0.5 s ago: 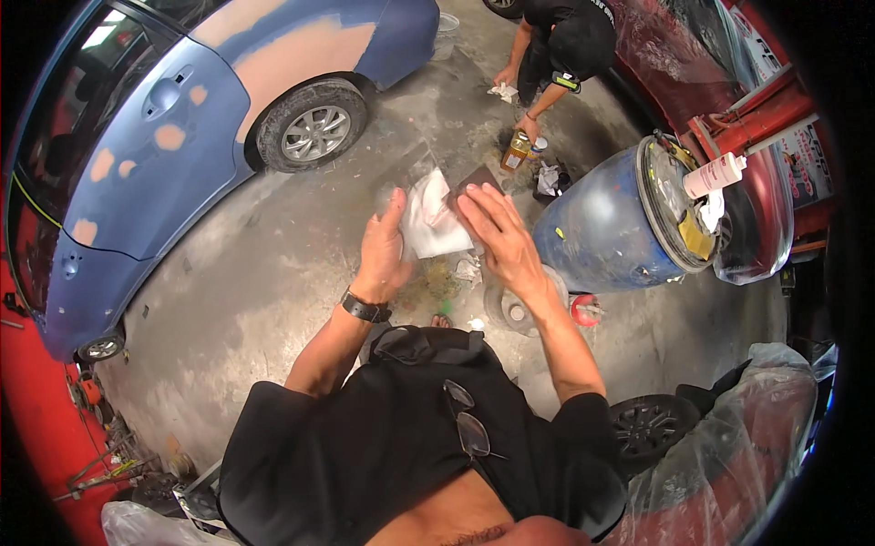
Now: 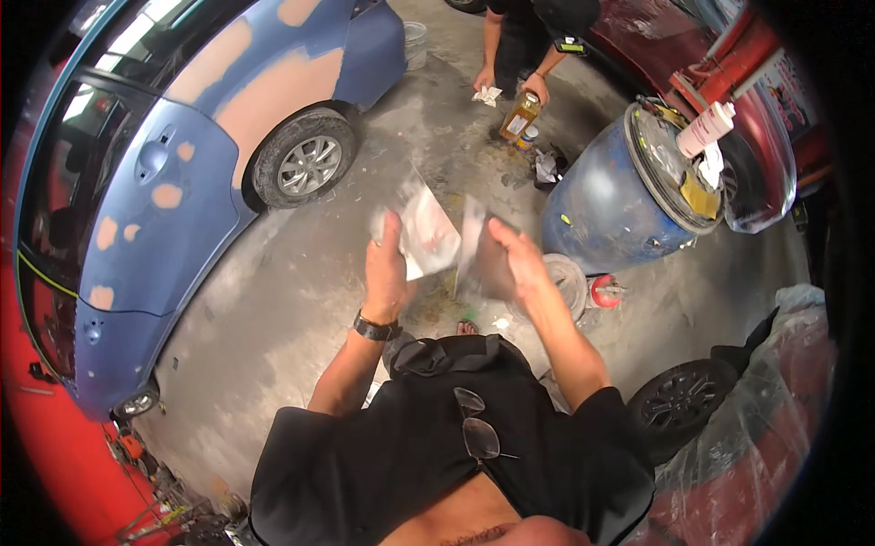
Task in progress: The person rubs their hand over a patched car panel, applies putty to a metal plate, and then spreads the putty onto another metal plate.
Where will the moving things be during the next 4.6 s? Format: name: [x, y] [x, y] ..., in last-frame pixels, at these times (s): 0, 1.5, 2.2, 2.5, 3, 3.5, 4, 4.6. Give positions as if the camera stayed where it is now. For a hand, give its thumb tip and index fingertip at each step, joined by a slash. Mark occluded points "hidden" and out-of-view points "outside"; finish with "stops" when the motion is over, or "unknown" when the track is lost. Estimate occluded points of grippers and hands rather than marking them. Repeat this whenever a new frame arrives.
metal putty spreader plate: [417, 229] [445, 226] [399, 246] [353, 246] [270, 221] [238, 186] [276, 139] [238, 131]
metal putty spreader plate: [485, 251] [477, 229] [442, 233] [400, 241] [316, 239] [249, 179] [278, 94] [278, 108]
left hand: [385, 215]/[409, 210] [438, 225]/[445, 259] [367, 240]/[396, 232] [339, 238]/[365, 235] [262, 220]/[273, 239] [226, 183]/[248, 169] [258, 138]/[271, 134] [218, 132]/[233, 127]
right hand: [494, 222]/[492, 228] [501, 269]/[463, 256] [455, 267]/[429, 247] [411, 248]/[377, 217] [332, 267]/[297, 258] [269, 198]/[239, 184] [299, 103]/[270, 86] [284, 125]/[260, 119]

